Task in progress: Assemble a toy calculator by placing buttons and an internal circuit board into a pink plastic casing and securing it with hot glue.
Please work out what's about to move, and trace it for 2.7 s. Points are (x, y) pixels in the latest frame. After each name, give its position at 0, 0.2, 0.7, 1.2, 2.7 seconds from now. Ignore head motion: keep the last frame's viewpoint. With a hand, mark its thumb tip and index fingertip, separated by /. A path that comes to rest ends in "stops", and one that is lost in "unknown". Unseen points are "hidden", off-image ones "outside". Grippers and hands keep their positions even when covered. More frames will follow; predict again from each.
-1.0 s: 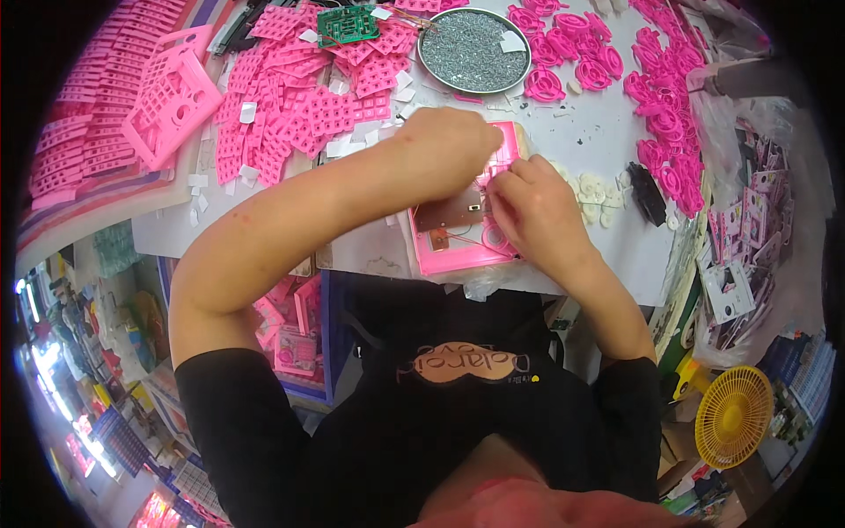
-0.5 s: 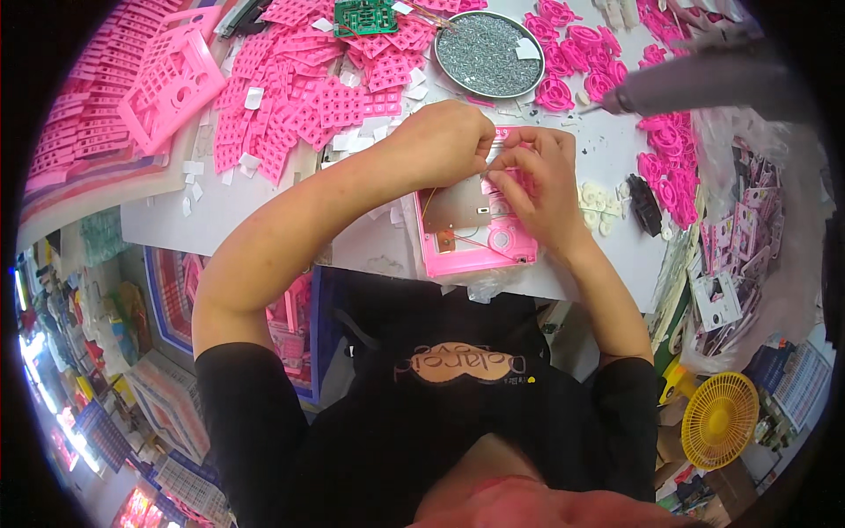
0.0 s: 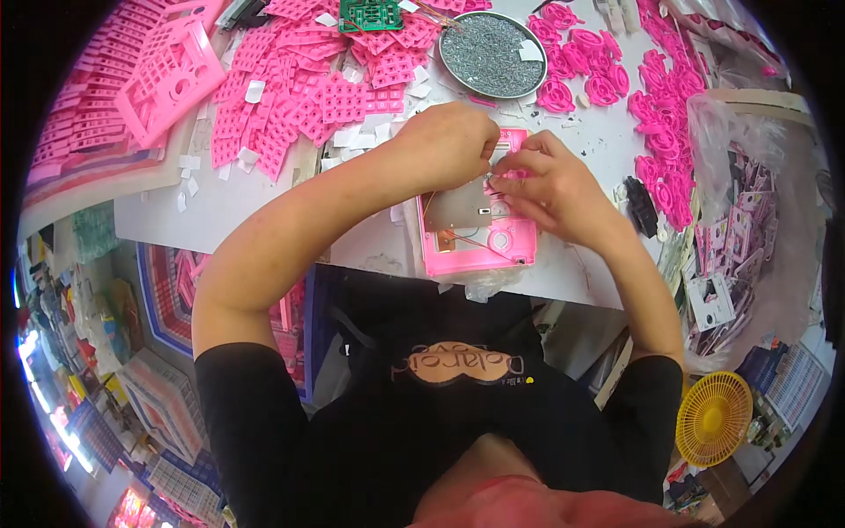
left hand: (480, 164)/(475, 155) (482, 164)/(475, 156) (478, 159)/(470, 152) (452, 109)/(448, 102) (456, 183)/(453, 176)
right hand: (511, 201)/(503, 190) (516, 203)/(501, 189) (503, 200)/(492, 178) (508, 196)/(496, 176) (500, 182)/(495, 174)

